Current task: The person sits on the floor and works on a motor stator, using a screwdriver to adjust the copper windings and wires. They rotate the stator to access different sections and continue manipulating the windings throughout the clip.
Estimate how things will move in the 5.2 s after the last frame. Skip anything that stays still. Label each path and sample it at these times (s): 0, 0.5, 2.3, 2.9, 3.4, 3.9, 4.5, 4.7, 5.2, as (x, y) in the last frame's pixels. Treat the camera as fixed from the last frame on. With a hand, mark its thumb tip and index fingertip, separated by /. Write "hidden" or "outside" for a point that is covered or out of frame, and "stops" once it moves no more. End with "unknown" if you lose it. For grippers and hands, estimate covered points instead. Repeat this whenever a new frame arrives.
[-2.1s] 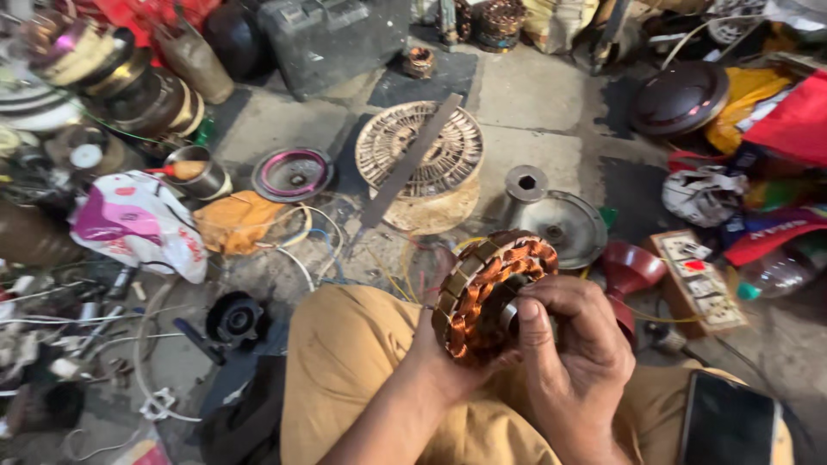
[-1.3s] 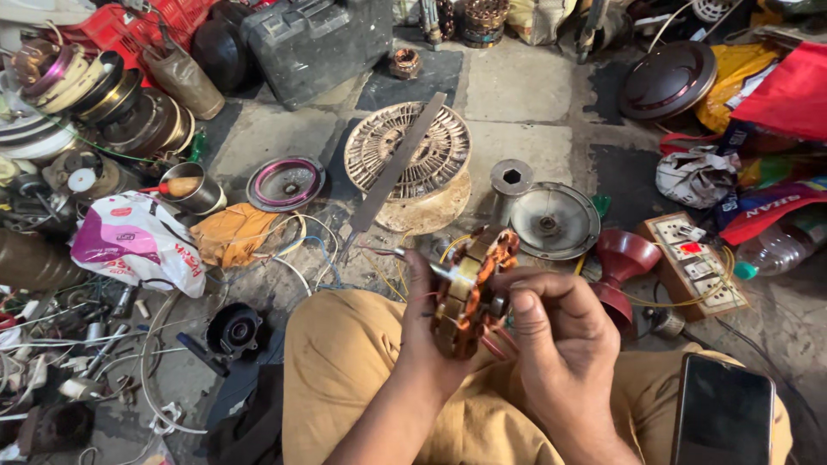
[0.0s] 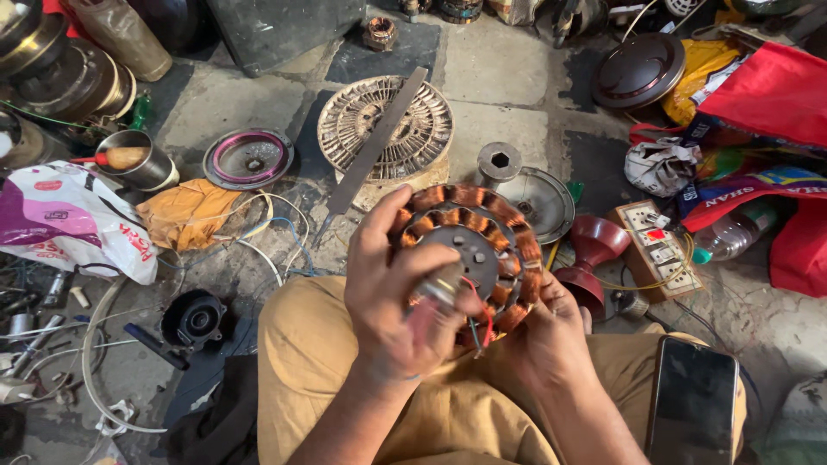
copper-wound motor stator with shaft: (465, 262) (413, 240) hidden hidden (534, 136) (556, 77) (629, 50) (669, 50) (684, 43)
left hand: (480, 300)/(447, 245) (353, 213)/(420, 205) (173, 196)/(201, 194) outside unknown
right hand: (523, 278)/(510, 270) (661, 282)/(658, 276) unknown

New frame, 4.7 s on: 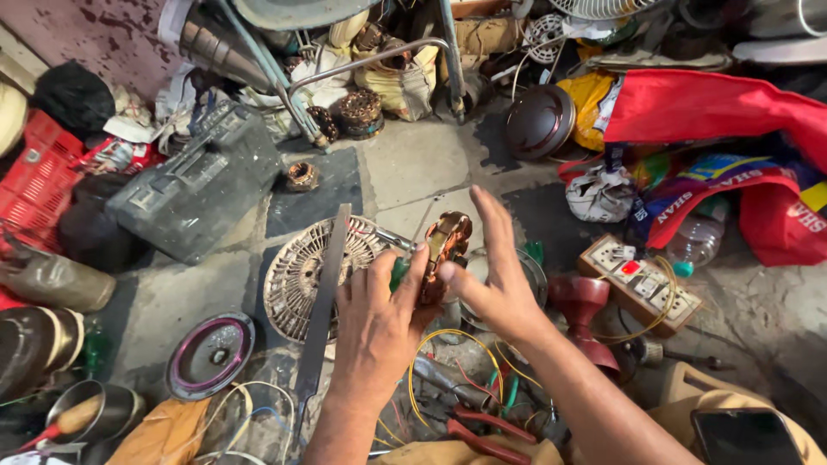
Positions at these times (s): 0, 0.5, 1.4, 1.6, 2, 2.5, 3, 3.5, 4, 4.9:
copper-wound motor stator with shaft: (445, 256) (444, 259) (426, 254) (418, 258) (410, 247) (353, 260) (315, 277) (306, 284) (284, 289) (215, 297)
green-handled screwdriver: (401, 266) (426, 254) (479, 212) (467, 213) (457, 211) (485, 324) (408, 297) (375, 302) (427, 304) (446, 357)
left hand: (433, 312)/(421, 247) (444, 300)/(429, 243) (410, 286)/(352, 246) (370, 265)/(401, 235) (386, 265)/(397, 228) (296, 270)/(343, 234) (236, 294)/(298, 245) (218, 304)/(290, 249) (197, 308)/(264, 252) (127, 331)/(186, 269)
right hand: (436, 271)/(466, 194) (423, 231)/(425, 223) (437, 214)/(449, 210) (429, 215)/(440, 210) (434, 207)/(436, 203) (498, 335)/(493, 313) (377, 331)/(377, 301) (336, 330)/(335, 304) (389, 342)/(392, 310) (441, 384)/(437, 349)

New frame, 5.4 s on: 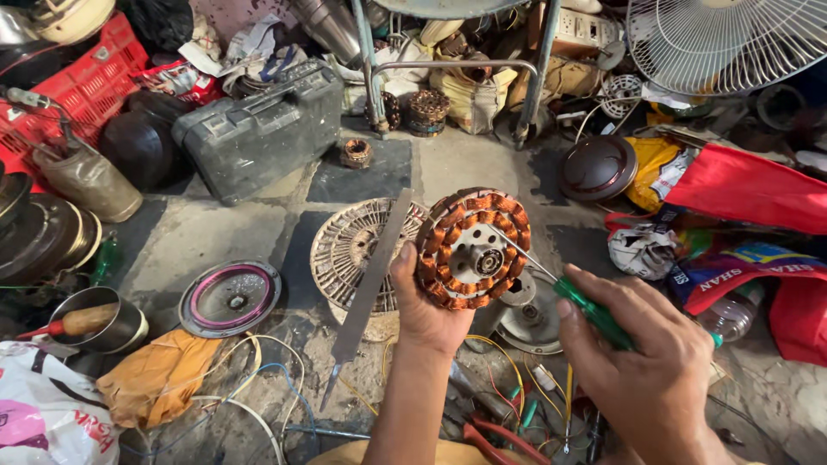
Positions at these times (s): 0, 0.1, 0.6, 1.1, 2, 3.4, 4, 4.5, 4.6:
copper-wound motor stator with shaft: (473, 249) (473, 249) (476, 252) (478, 254) (472, 263) (466, 268) (442, 258) stops
green-handled screwdriver: (562, 285) (553, 280) (531, 276) (529, 280) (524, 287) (494, 277) (537, 272) (476, 264) (465, 261)
left hand: (403, 246)/(455, 215) (403, 248)/(457, 216) (404, 249)/(461, 218) (411, 251)/(464, 220) (430, 262)/(467, 233) (412, 261)/(454, 243) (364, 258)/(415, 226) (372, 259)/(420, 233) (375, 256)/(421, 231)
right hand: (569, 302)/(577, 270) (559, 297)/(568, 263) (539, 295)/(549, 264) (533, 302)/(541, 265) (527, 307)/(530, 270) (490, 296)/(500, 260) (489, 309)/(524, 270) (437, 253)/(451, 237) (431, 257)/(447, 234)

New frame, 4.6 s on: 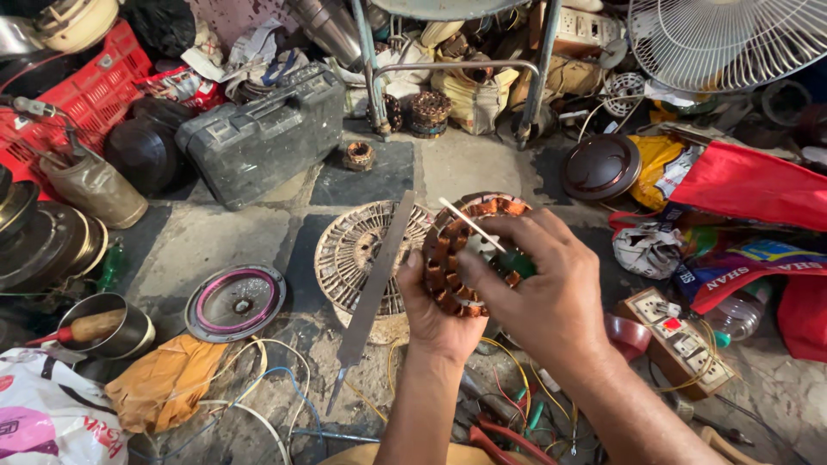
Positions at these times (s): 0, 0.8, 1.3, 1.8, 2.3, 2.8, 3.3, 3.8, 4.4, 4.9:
copper-wound motor stator with shaft: (478, 254) (518, 261) (537, 272) (536, 275) (537, 273) (458, 249) (484, 257) (486, 258) (476, 252) (477, 251)
green-handled screwdriver: (507, 256) (617, 271) (635, 269) (639, 257) (641, 248) (622, 270) (531, 239) (551, 242) (580, 262) (561, 239)
left hand: (411, 254)/(453, 229) (544, 318)/(467, 224) (602, 347)/(496, 260) (608, 353)/(504, 271) (602, 337)/(514, 271) (390, 241)/(444, 208) (415, 252)/(469, 220) (421, 255)/(476, 219) (443, 270)/(440, 223) (442, 272)/(441, 225)
right hand: (473, 253)/(488, 231) (586, 273)/(568, 266) (618, 283)/(582, 263) (612, 286)/(569, 267) (618, 286)/(580, 274) (618, 264)/(592, 251) (489, 251)/(487, 226) (504, 258)/(514, 242) (543, 259)/(539, 247) (520, 227)/(519, 222)

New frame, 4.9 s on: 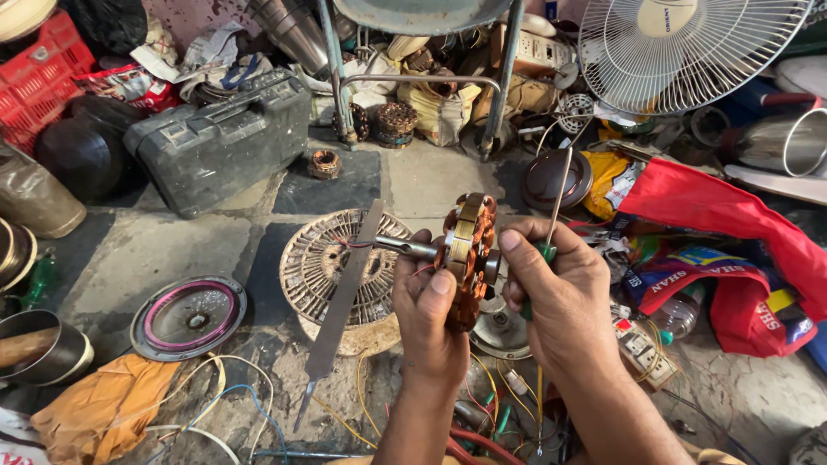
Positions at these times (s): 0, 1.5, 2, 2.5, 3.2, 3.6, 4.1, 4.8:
copper-wound motor stator with shaft: (470, 260) (482, 264) (486, 264) (485, 267) (489, 269) (489, 276) (493, 272) (495, 280)
green-handled screwdriver: (548, 248) (576, 249) (555, 252) (552, 242) (547, 241) (573, 261) (561, 262) (553, 270)
left hand: (441, 280)/(433, 236) (423, 266)/(468, 235) (429, 269)/(470, 233) (426, 269)/(470, 235) (435, 272)/(483, 235) (430, 276)/(477, 240) (433, 273)/(474, 243) (436, 283)/(483, 246)
right hand: (511, 237)/(509, 233) (527, 244)/(519, 240) (501, 259)/(502, 246) (505, 256)/(507, 249) (505, 257)/(509, 251) (517, 268)/(517, 235) (509, 261)/(516, 247) (516, 271)/(522, 259)

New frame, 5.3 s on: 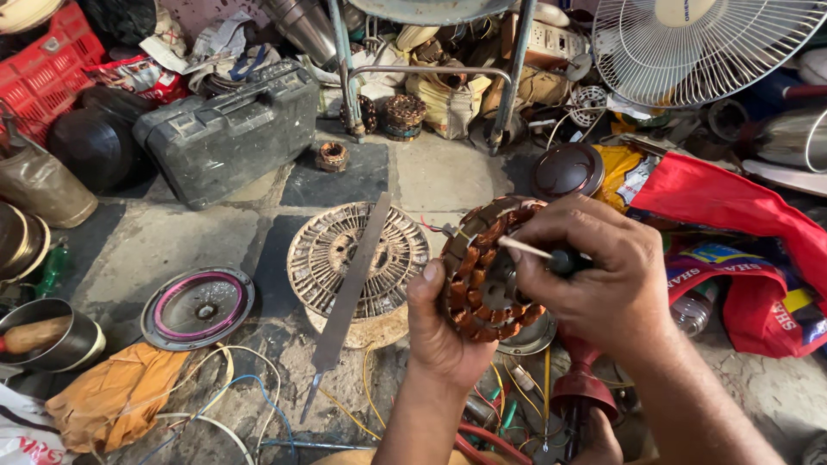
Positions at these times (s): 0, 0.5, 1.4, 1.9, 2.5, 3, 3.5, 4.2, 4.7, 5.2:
copper-wound motor stator with shaft: (499, 269) (501, 260) (497, 258) (503, 249) (531, 264) (553, 277) (569, 283) (558, 275) (477, 240) (475, 241)
green-handled screwdriver: (556, 258) (545, 249) (550, 249) (610, 271) (632, 252) (649, 220) (653, 208) (662, 243) (589, 276) (573, 272)
left hand: (431, 268)/(489, 227) (440, 252)/(487, 223) (456, 258)/(490, 223) (512, 292)/(443, 220) (581, 331)/(477, 244) (620, 361)/(515, 270) (634, 364)/(545, 278) (606, 350)/(505, 245) (395, 244)/(454, 202) (391, 246)/(452, 197)
right hand: (523, 250)/(529, 232) (524, 247)/(525, 221) (523, 242)/(530, 227) (556, 258)/(547, 240) (621, 264)/(568, 238) (615, 241)/(566, 213) (627, 251)/(582, 225) (618, 259)/(579, 234) (603, 303)/(606, 257) (577, 289)/(593, 253)

